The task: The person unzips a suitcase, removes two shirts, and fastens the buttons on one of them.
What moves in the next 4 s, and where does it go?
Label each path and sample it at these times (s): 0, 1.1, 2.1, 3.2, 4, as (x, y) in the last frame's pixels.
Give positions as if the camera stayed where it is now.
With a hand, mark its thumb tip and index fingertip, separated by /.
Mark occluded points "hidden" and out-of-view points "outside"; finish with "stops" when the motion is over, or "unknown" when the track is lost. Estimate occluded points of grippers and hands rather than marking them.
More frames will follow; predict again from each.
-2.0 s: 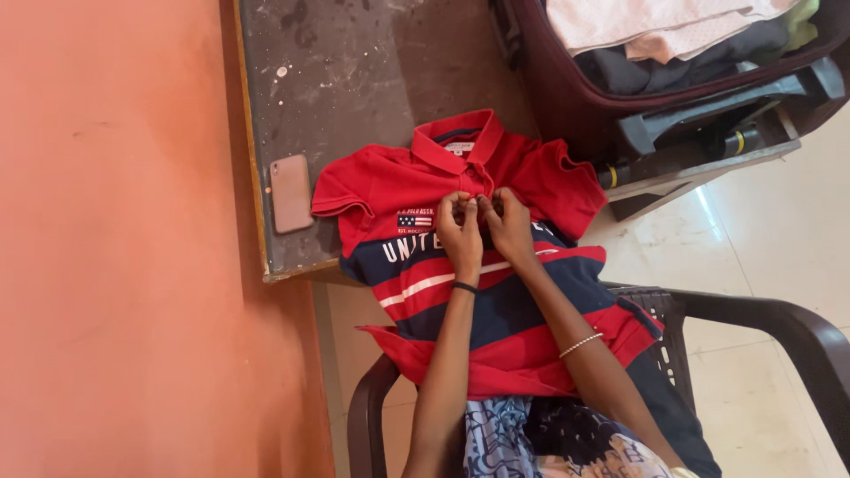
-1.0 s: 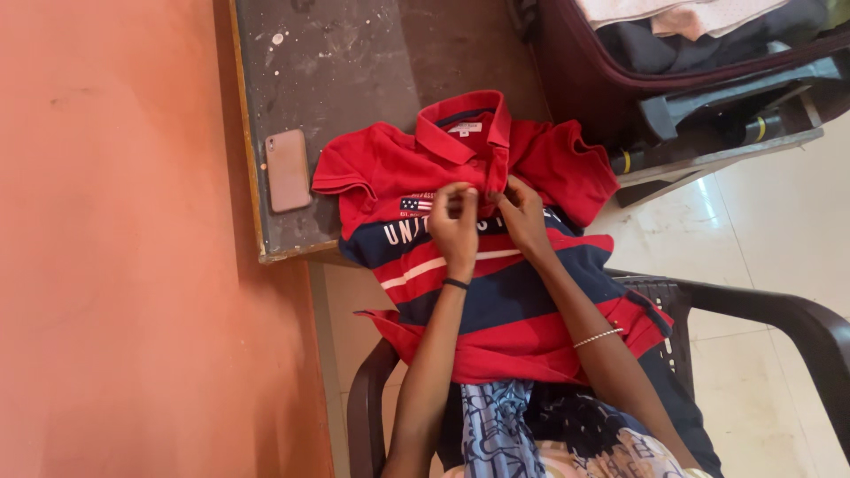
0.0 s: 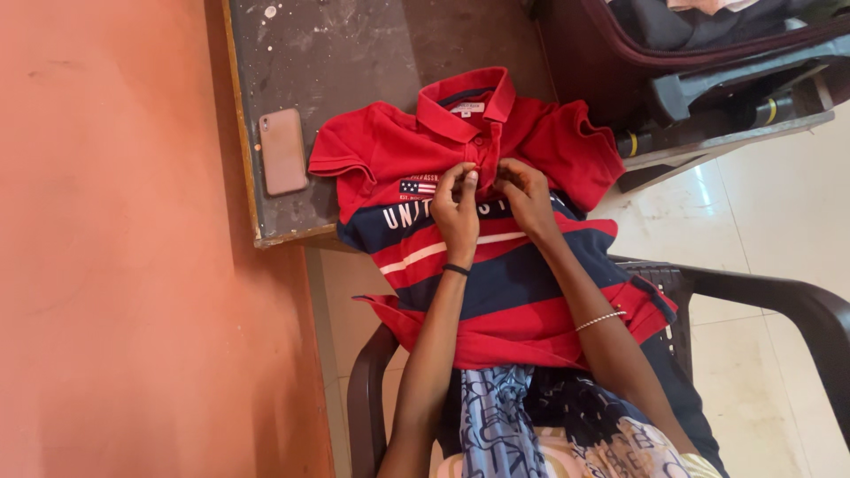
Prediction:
left hand: (473, 173)/(471, 166) (481, 177)/(480, 166) (481, 178)/(473, 168) (480, 174)/(473, 167) (491, 170)/(486, 169)
right hand: (498, 182)/(491, 171) (493, 178)/(500, 164) (489, 178)/(498, 171) (492, 181)/(499, 171) (529, 160)/(521, 161)

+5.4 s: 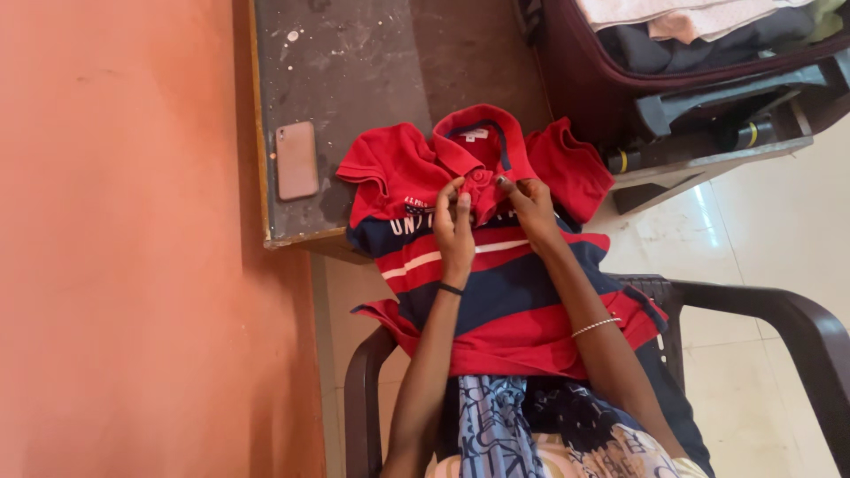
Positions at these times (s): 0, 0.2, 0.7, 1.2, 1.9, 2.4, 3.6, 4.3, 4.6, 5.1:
right hand: (504, 180)/(502, 197) (499, 184)/(495, 190) (491, 198)/(492, 197) (489, 192)/(487, 189) (484, 198)/(491, 187) (482, 199)/(488, 187) (486, 209)/(485, 191) (489, 203)/(488, 193) (489, 201)/(488, 193) (476, 216)/(483, 187)

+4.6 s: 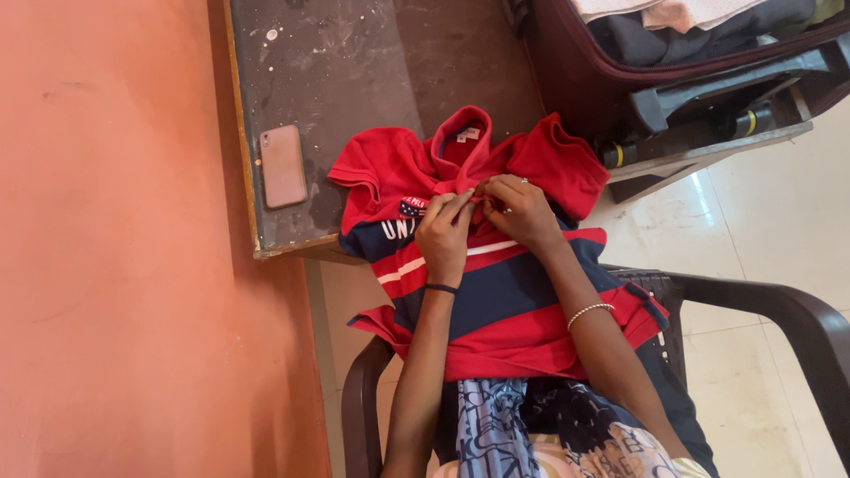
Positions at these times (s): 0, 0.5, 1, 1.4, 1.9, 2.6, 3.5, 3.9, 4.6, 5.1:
right hand: (486, 200)/(485, 192) (473, 216)/(480, 186) (495, 204)/(487, 180) (482, 199)/(484, 179) (489, 188)/(483, 187) (485, 190)/(487, 188) (478, 200)/(483, 185) (478, 203)/(483, 190) (478, 210)/(482, 191) (483, 211)/(483, 191)

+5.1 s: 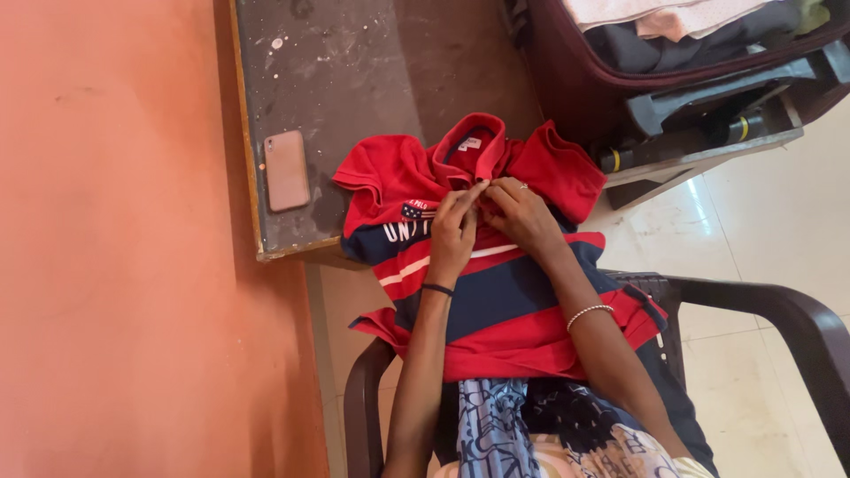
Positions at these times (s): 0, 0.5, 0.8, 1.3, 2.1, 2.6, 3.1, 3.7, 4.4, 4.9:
left hand: (474, 205)/(483, 179) (474, 204)/(473, 189) (473, 205)/(472, 195) (472, 205)/(469, 192) (471, 205)/(473, 196) (472, 204)/(473, 195) (471, 204)/(472, 194) (468, 203)/(468, 194) (469, 203)/(470, 193) (473, 205)/(471, 188)

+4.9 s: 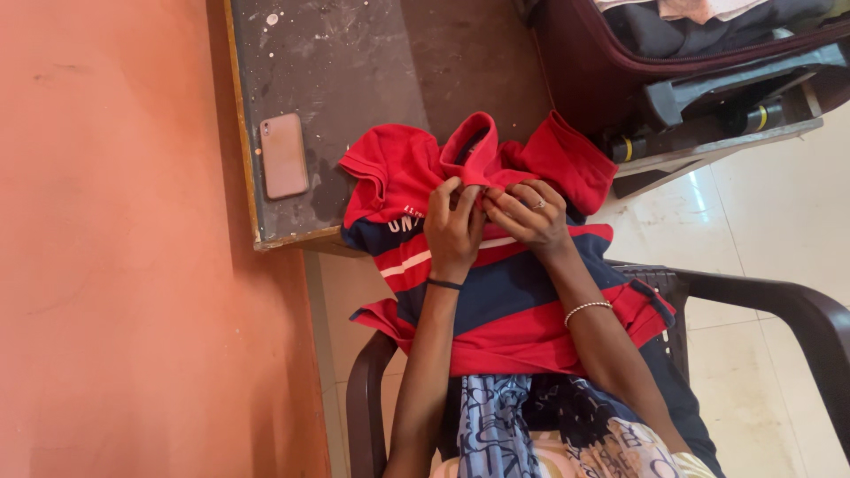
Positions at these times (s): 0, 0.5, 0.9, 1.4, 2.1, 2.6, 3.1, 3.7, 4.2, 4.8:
red and navy striped polo shirt: (493, 244) (495, 244) (491, 242) (481, 252) (516, 316) (443, 145) (421, 133) (439, 129) (427, 132) (438, 187)
left hand: (478, 200)/(476, 183) (479, 197)/(475, 185) (467, 194)/(466, 184) (432, 178)/(399, 165) (376, 188)/(352, 174) (322, 53)/(286, 43) (414, 176)/(381, 155) (401, 276)/(392, 251) (367, 270)/(362, 267) (381, 112)/(350, 85)
right hand: (494, 200)/(490, 200) (486, 195)/(498, 195) (491, 195)/(497, 180) (507, 185)/(520, 160) (597, 121)/(616, 103) (505, 25)/outside (508, 170)/(519, 142) (557, 231)/(574, 193) (617, 223)/(639, 197) (442, 109)/(443, 78)

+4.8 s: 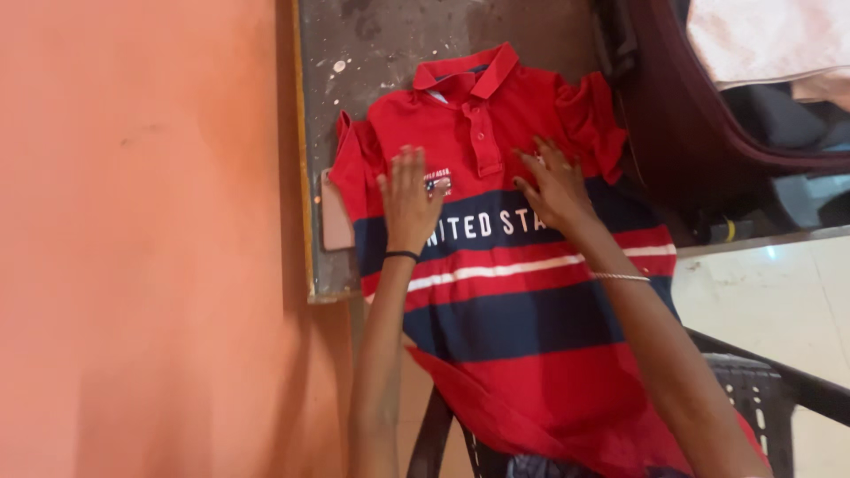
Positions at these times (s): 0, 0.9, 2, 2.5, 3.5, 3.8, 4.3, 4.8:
red and navy striped polo shirt: (502, 267) (496, 269) (502, 267) (502, 263) (501, 238) (493, 234) (497, 251) (496, 263)
left hand: (447, 181)/(415, 149) (323, 166)/(316, 156) (407, 148)/(380, 130) (422, 132)/(391, 103) (497, 80)/(465, 65) (443, 125)/(426, 101) (415, 198)/(389, 167) (409, 323)/(389, 298)
right hand: (515, 186)/(518, 152) (529, 183)/(543, 150) (523, 162)/(547, 121) (511, 163)/(516, 111) (517, 162)/(522, 122) (507, 179)/(503, 146) (529, 188)/(539, 143) (628, 325)/(625, 287)

